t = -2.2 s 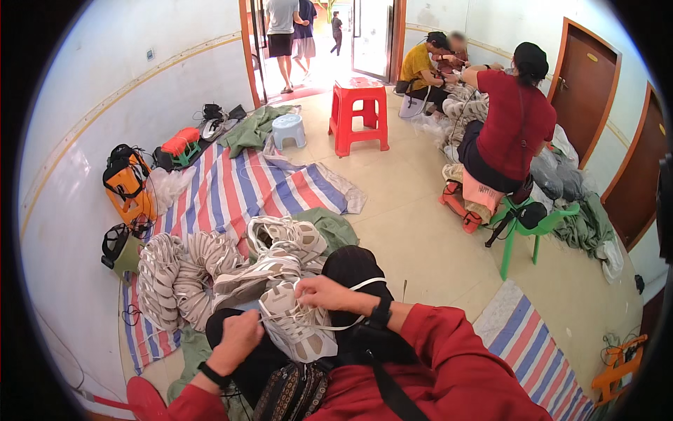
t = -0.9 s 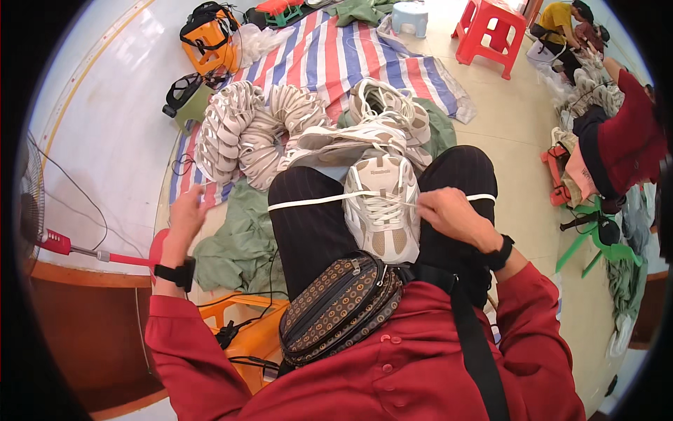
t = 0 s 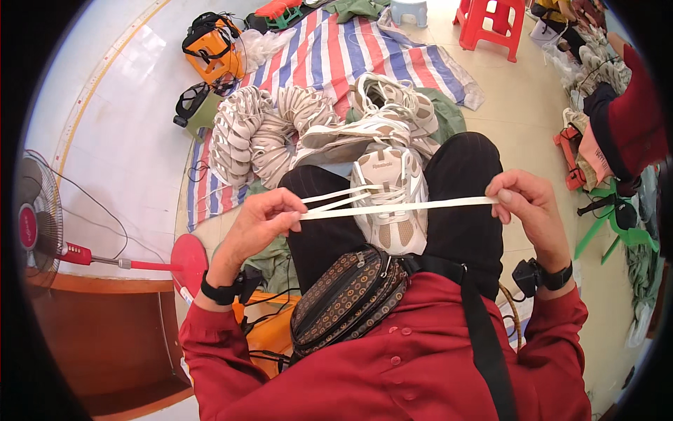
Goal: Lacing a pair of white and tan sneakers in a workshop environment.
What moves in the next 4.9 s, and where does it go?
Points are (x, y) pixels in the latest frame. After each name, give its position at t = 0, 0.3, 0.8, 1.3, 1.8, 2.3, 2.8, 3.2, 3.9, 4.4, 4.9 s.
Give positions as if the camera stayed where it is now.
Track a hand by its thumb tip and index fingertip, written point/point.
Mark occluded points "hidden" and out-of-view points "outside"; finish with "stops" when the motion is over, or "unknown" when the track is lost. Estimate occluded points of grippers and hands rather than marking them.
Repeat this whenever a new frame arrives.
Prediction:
left hand: (296, 217)/(302, 213) (291, 227)/(297, 214) (388, 209)/(405, 196) (387, 221)/(394, 223) (385, 223)/(388, 226) (365, 184)/(362, 183) (376, 189)/(371, 187) (376, 191)/(374, 189) (374, 191)/(369, 191) (381, 183)/(373, 181) (382, 187)/(376, 186)
right hand: (500, 190)/(492, 192) (480, 184)/(470, 187) (406, 220)/(399, 214) (404, 214)/(399, 207) (394, 222)/(390, 215) (419, 184)/(411, 180) (420, 185)/(414, 182) (416, 188)/(410, 186) (415, 188)/(410, 188) (412, 188)/(409, 190) (400, 182)/(403, 180)

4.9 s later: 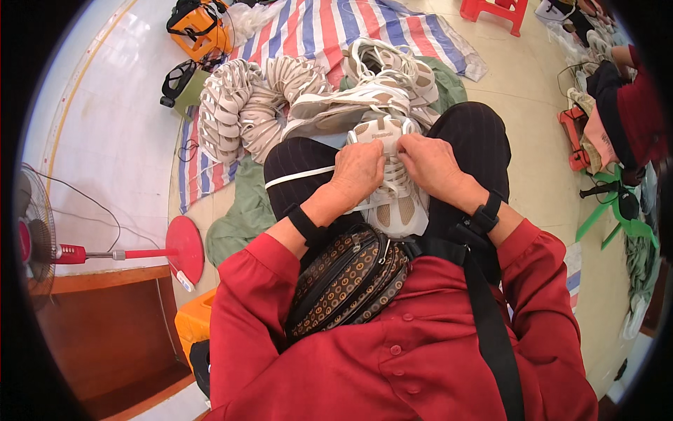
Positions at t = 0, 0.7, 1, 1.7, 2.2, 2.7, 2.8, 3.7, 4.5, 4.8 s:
white flat shoelace: (392, 171) (387, 167) (382, 169) (396, 158) (391, 162) (382, 164) stops
left hand: (381, 159)/(375, 158) (378, 160)/(371, 159) (367, 163)/(363, 161) (371, 166)/(377, 157) (338, 168)/(338, 162) (328, 163)/(331, 163) (327, 159)/(331, 158) (356, 162)/(361, 162) (346, 171)/(352, 168) (351, 174)/(354, 173)
right hand: (401, 155)/(405, 152) (389, 159)/(393, 155) (392, 158)/(396, 154) (595, 152)/(599, 155) (549, 136)/(550, 127) (411, 166)/(407, 162) (410, 166)/(406, 161) (414, 162)/(414, 160) (423, 168)/(418, 158) (415, 170)/(415, 164)

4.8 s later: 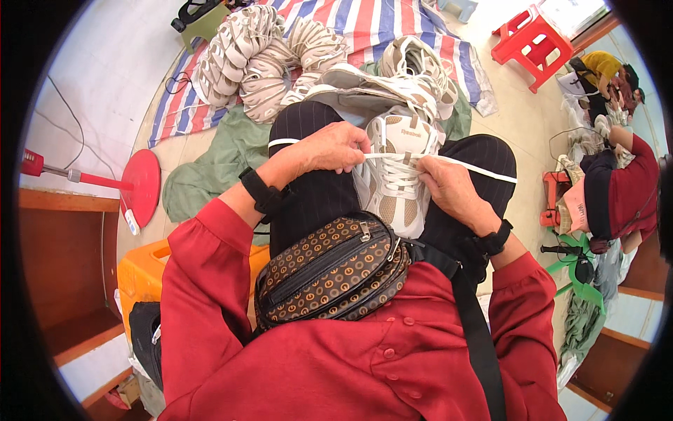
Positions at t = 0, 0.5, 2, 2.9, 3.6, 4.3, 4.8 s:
left hand: (363, 159)/(364, 159) (359, 160)/(358, 164) (335, 159)/(343, 141) (272, 144)/(274, 144) (265, 152)/(272, 140) (195, 123)/(196, 121) (165, 120)/(165, 121)
right hand: (423, 176)/(425, 171) (423, 188)/(427, 181) (431, 170)/(432, 159) (443, 165)/(446, 162) (461, 167)/(462, 163) (533, 207)/(533, 205) (548, 224)/(548, 224)

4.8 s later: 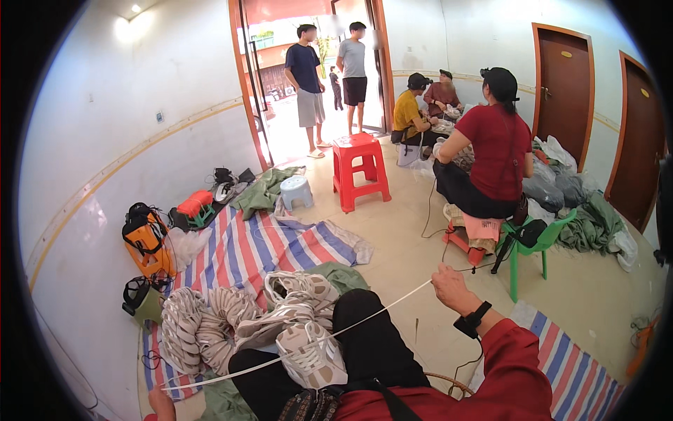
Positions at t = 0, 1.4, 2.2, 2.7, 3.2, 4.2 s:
left hand: (161, 390)/(161, 391) (222, 359)/(225, 359) (239, 364)/(245, 365) (249, 366)/(255, 366) (247, 369)/(253, 368) (237, 371)/(242, 368)
right hand: (438, 282)/(438, 282) (387, 312)/(379, 314) (365, 322)/(360, 324) (371, 318)/(368, 318) (365, 324)/(362, 324) (358, 325)/(353, 325)

